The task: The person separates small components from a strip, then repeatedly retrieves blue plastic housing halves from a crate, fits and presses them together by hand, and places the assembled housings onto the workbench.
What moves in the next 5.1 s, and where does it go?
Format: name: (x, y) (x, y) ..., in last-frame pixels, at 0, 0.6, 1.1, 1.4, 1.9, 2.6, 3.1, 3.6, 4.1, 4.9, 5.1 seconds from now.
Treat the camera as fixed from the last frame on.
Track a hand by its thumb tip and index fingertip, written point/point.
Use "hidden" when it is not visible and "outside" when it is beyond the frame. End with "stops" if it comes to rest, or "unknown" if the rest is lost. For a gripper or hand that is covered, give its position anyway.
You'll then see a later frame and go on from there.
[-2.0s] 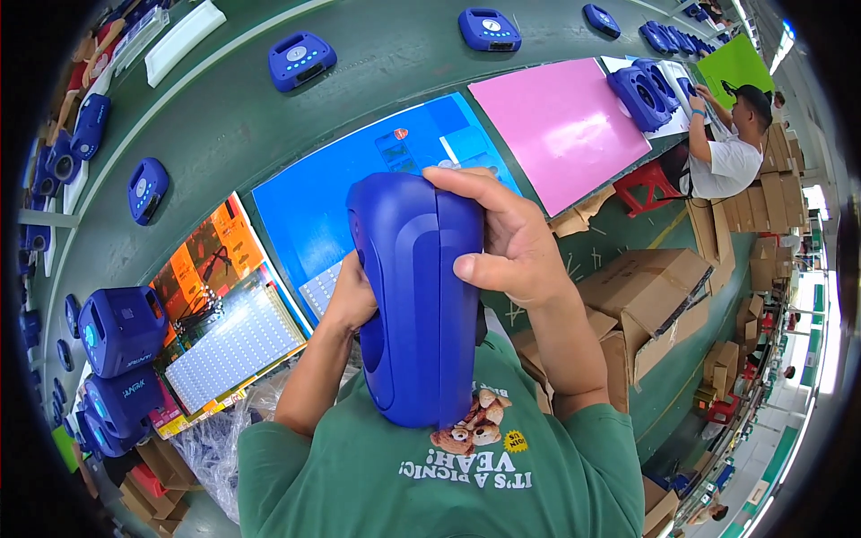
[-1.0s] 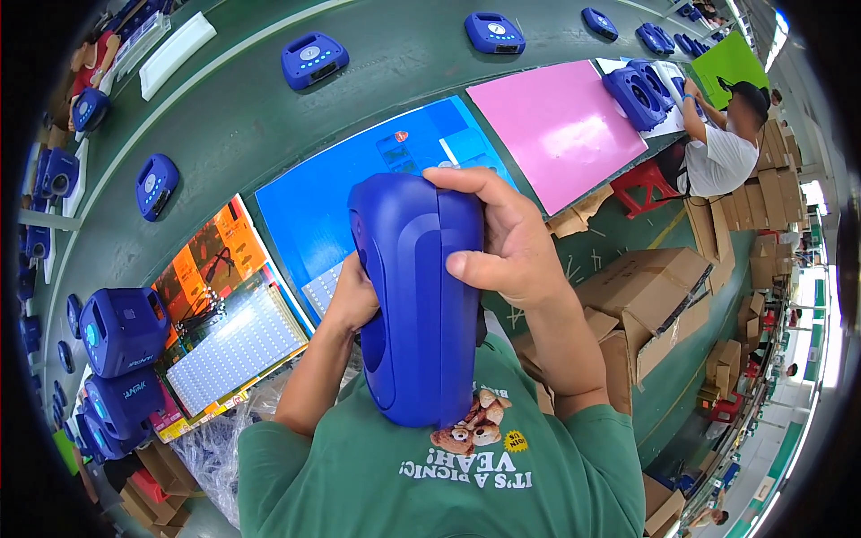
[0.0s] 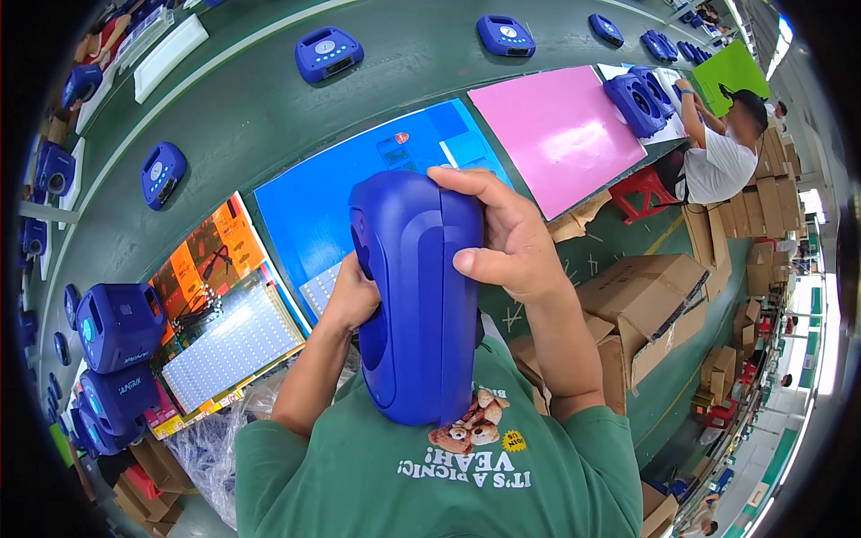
blue plastic speaker housing: (418, 295) (421, 293) (421, 293) (424, 293) (427, 294) (427, 294) (401, 273) (442, 236) (436, 223) (427, 235) (446, 252)
left hand: (414, 273)/(404, 238) (414, 269)/(407, 239) (416, 274)/(406, 236) (419, 277)/(407, 238) (416, 279)/(406, 240) (422, 280)/(413, 240) (386, 263)/(389, 232) (375, 213)/(403, 193) (411, 248)/(378, 192) (391, 254)/(372, 204) (399, 274)/(400, 223)

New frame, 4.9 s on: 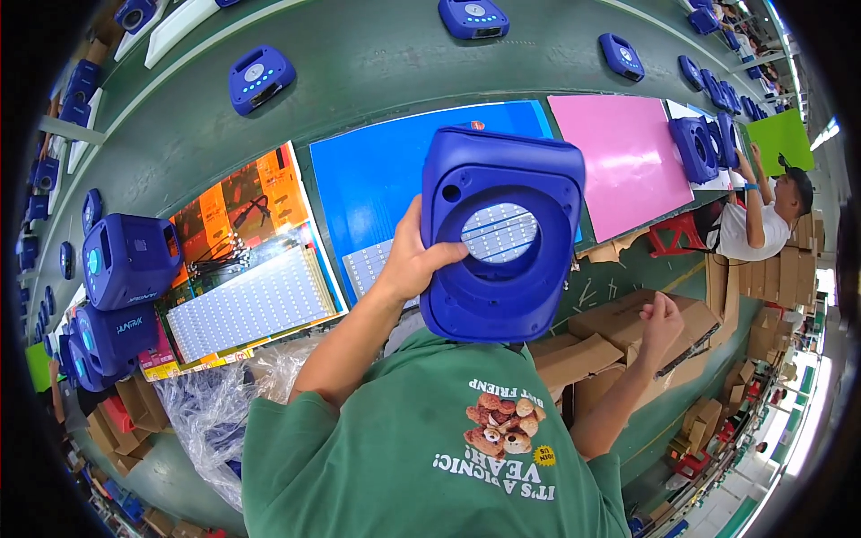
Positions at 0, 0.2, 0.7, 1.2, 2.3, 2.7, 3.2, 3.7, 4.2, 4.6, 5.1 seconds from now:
blue plastic speaker housing: (500, 235) (517, 257) (521, 233) (502, 245) (538, 271) (567, 260) (567, 247) (568, 263) (555, 260) (555, 254) (555, 227)
left hand: (463, 247)/(448, 190) (468, 269)/(474, 216) (490, 242)/(478, 181) (472, 245)/(462, 200) (533, 248)/(498, 145) (566, 228)/(555, 143) (570, 223)/(522, 115) (553, 175)/(535, 148) (515, 155)/(497, 139) (496, 136)/(485, 139) (528, 219)/(507, 134)
right hand: (661, 291)/(659, 291) (631, 280)/(629, 277) (544, 264)/(564, 225) (551, 270)/(544, 231) (610, 321)/(571, 260) (577, 362)/(615, 272) (571, 345)/(616, 266) (620, 357)/(603, 278) (619, 332)/(591, 254) (613, 323)/(592, 242) (617, 285)/(585, 212)

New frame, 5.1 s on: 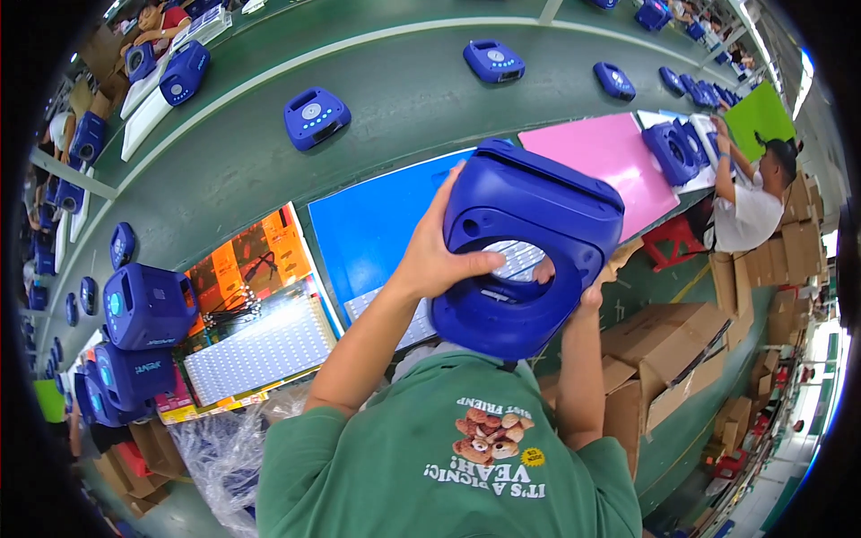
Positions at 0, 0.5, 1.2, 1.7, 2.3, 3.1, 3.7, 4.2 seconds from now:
blue plastic speaker housing: (526, 249) (491, 241) (486, 247) (446, 256) (463, 277) (448, 232) (598, 194) (620, 210)
left hand: (496, 244)/(471, 173) (472, 239)/(452, 198) (459, 242)/(445, 206) (487, 240)/(480, 217) (457, 238)/(454, 226) (430, 214)/(410, 205) (607, 229)/(578, 167) (672, 268)/(624, 199)
right hand: (593, 292)/(559, 233) (557, 253)/(557, 205) (550, 257)/(555, 207) (437, 327)/(464, 252) (425, 357)/(391, 323) (450, 300)/(503, 214) (610, 220)/(584, 217) (607, 231)/(577, 232)

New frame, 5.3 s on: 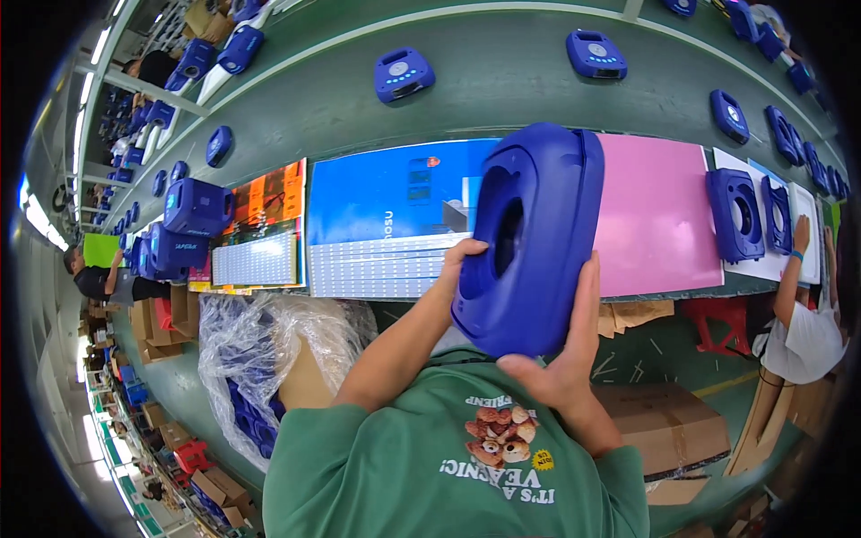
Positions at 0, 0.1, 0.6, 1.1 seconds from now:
blue plastic speaker housing: (530, 242) (537, 245) (555, 261) (555, 259)
left hand: (479, 248)/(515, 231) (484, 239)/(493, 204) (495, 249)/(496, 214) (477, 236)/(489, 218)
right hand: (507, 346)/(593, 260) (555, 309)/(601, 245) (586, 287)/(590, 258) (583, 285)/(597, 251)

